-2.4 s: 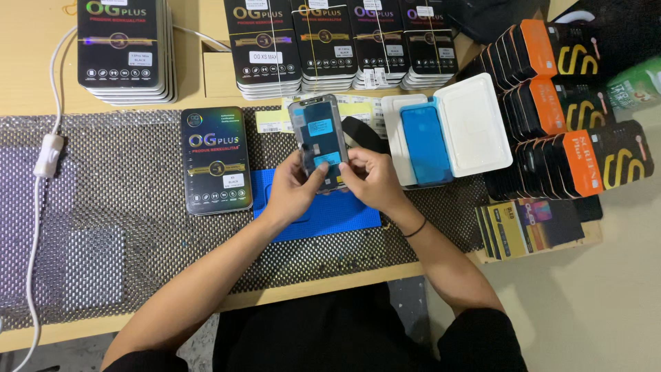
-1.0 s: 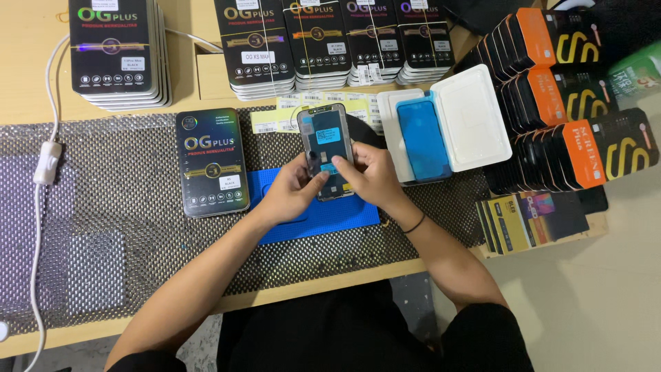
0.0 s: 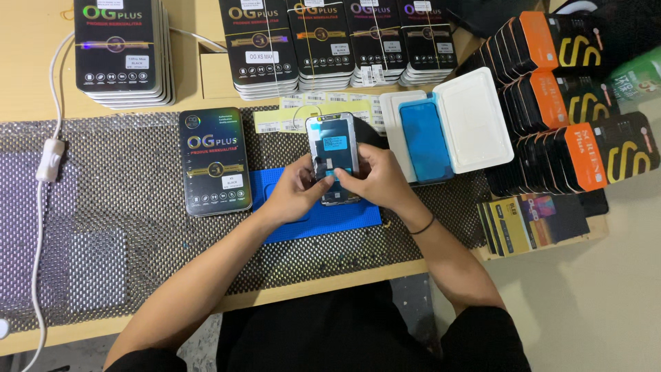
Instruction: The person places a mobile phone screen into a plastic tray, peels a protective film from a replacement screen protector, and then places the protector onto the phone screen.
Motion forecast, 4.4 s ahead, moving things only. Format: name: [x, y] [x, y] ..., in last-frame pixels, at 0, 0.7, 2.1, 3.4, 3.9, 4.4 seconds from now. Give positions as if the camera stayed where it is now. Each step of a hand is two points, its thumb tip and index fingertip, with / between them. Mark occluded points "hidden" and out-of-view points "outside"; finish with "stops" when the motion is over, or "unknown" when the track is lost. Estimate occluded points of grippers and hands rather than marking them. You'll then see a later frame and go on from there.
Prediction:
phone screen with blue stickers: [335, 158] [335, 158] [346, 172] [351, 176] [351, 175] [355, 180]
left hand: [335, 173]/[331, 173] [338, 172]/[337, 168] [338, 191]/[338, 191] [344, 193]/[343, 191] [348, 191]/[349, 186] [347, 199]/[348, 196]
right hand: [329, 167]/[341, 174] [344, 156]/[360, 183] [341, 159]/[347, 151] [345, 150]/[348, 152] [358, 145]/[357, 160] [348, 149]/[364, 171]

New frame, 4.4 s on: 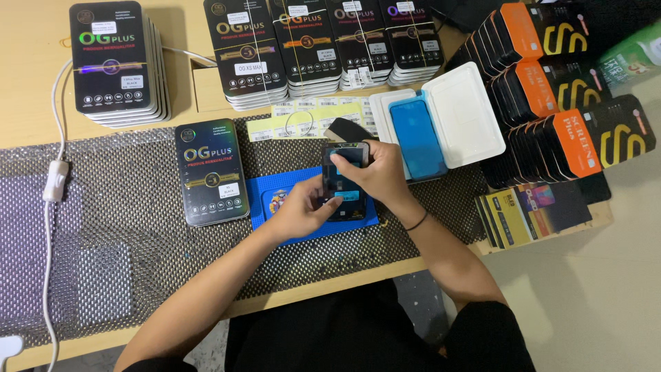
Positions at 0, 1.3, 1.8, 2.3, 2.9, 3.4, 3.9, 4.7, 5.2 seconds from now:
phone screen with blue stickers: [346, 181] [342, 175] [336, 169] [332, 164] [320, 171] stops
left hand: [340, 200]/[341, 197] [341, 188]/[341, 185] [339, 184]/[334, 184] [320, 186]/[332, 165] [307, 165]/[309, 181] [304, 164]/[306, 181] [312, 168]/[305, 181] [312, 167]/[308, 178] [309, 169]/[311, 179]
right hand: [335, 151]/[353, 171] [353, 138]/[332, 134] [345, 146]/[351, 171] [343, 155]/[332, 129] [331, 164]/[329, 153] [329, 165]/[330, 153] [329, 167]/[327, 154] [320, 173]/[324, 150] [322, 168]/[328, 149]

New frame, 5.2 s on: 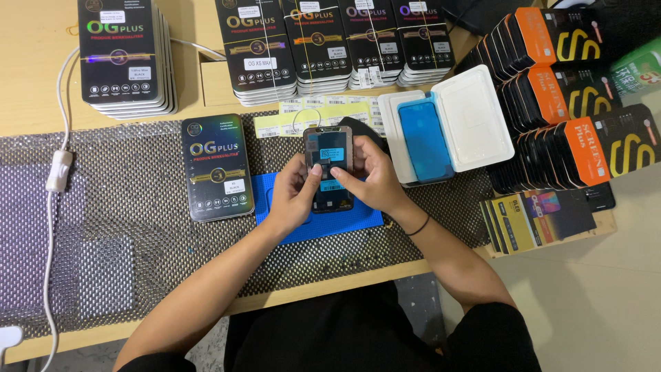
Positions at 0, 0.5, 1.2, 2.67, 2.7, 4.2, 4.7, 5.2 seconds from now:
phone screen with blue stickers: [329, 169] [330, 167] [333, 161] [350, 170] [349, 170] [342, 171] stops
left hand: [316, 167]/[318, 177] [315, 166]/[321, 169] [309, 157]/[320, 164] [321, 167]/[326, 181] [321, 167]/[326, 181] [328, 172]/[331, 171] [322, 168]/[326, 174] [322, 169]/[325, 172]
right hand: [331, 167]/[337, 147] [334, 163]/[335, 145] [340, 157]/[339, 138] [335, 167]/[349, 135] [335, 167]/[348, 135] [334, 167]/[343, 135] [340, 167]/[341, 131] [340, 165]/[341, 128]

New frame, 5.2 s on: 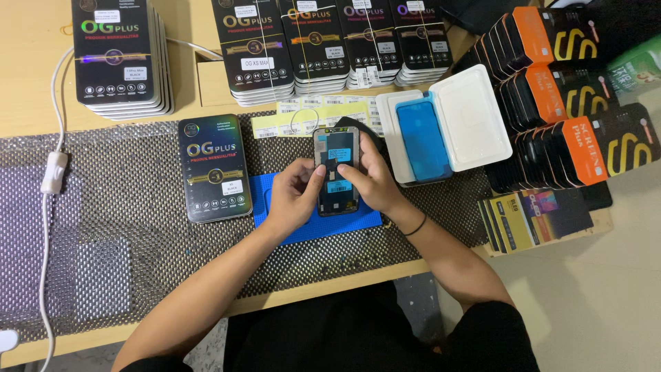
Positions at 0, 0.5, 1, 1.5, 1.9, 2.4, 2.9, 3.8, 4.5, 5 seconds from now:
phone screen with blue stickers: [337, 170] [332, 167] [329, 166] [327, 166] [326, 165] [318, 162] [317, 159] [310, 157] [304, 152] [262, 140]
white hinged plastic tray: [441, 126] [441, 126] [441, 126] [441, 126] [441, 126] [441, 126] [441, 126] [443, 125] [413, 138] [368, 166]
blue protective film: [422, 139] [422, 139] [422, 139] [422, 139] [422, 139] [422, 139] [422, 139] [422, 139] [396, 150] [350, 177]
left hand: [321, 169]/[324, 172] [324, 170]/[323, 167] [320, 169]/[319, 167] [320, 168]/[319, 162] [318, 166]/[319, 155] [311, 164]/[310, 150] [309, 161]/[308, 148] [301, 158]/[301, 147] [295, 155]/[293, 144] [252, 151]/[243, 139]
right hand: [339, 166]/[340, 128] [337, 167]/[335, 134] [336, 166]/[333, 137] [333, 166]/[331, 137] [332, 166]/[331, 134] [331, 166]/[331, 135] [331, 166]/[334, 138] [383, 142]/[392, 126] [360, 164]/[362, 144] [328, 201]/[324, 172]

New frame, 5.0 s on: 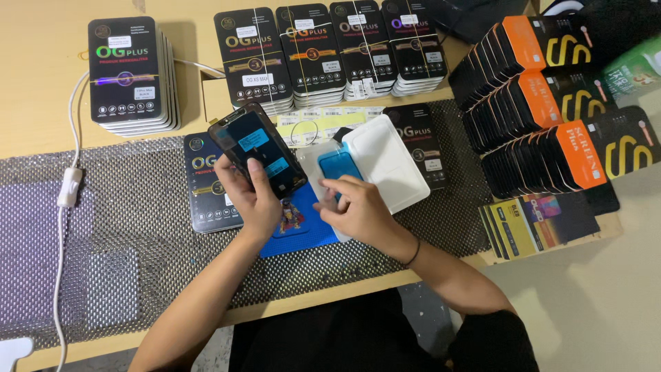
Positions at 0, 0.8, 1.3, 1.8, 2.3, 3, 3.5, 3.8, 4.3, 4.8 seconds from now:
phone screen with blue stickers: [259, 153] [277, 151] [302, 163] [311, 169] [340, 179] [338, 187] stops
white hinged plastic tray: [364, 176] [355, 181] [325, 196] [313, 197] [308, 203] stops
blue protective film: [346, 186] [345, 191] [316, 206] [303, 210] stops
left hand: [250, 163]/[242, 152] [265, 155]/[266, 149] [294, 163]/[293, 153] [303, 172]/[297, 162] [320, 186]/[312, 159] [286, 174]/[275, 163] [306, 183]/[292, 160] [316, 200]/[313, 172] stops
right hand: [325, 210]/[321, 182] [388, 145]/[395, 131] [362, 164]/[365, 150] [353, 158]/[352, 147] [356, 163]/[349, 145] [352, 172]/[345, 154] [351, 177]/[344, 160] [347, 174]/[345, 162] [346, 175]/[345, 170] [344, 174]/[343, 170]

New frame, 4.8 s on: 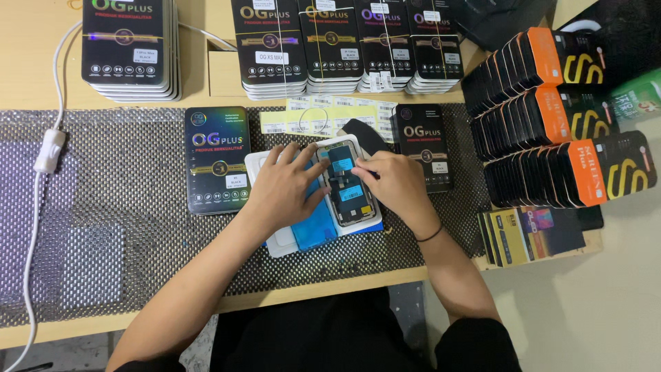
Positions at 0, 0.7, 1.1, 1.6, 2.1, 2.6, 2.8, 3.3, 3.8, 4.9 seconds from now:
blue protective film: [308, 205] [308, 205] [308, 205] [308, 205] [308, 205] [309, 205] [297, 201] [310, 187] [310, 189] [292, 203]
left hand: [325, 191]/[325, 166] [324, 191]/[325, 163] [324, 191]/[314, 151] [324, 190]/[312, 151] [324, 190]/[312, 152] [303, 168]/[300, 141] [297, 161]/[303, 144] [295, 140]/[304, 133] [302, 154]/[293, 126] [266, 143]/[273, 134]
right hand: [356, 167]/[355, 163] [354, 172]/[357, 169] [357, 179]/[364, 168] [368, 197]/[360, 174] [364, 198]/[356, 171] [359, 179]/[357, 161] [345, 180]/[343, 166] [332, 190]/[329, 172] [336, 194]/[329, 187] [313, 234]/[304, 216]

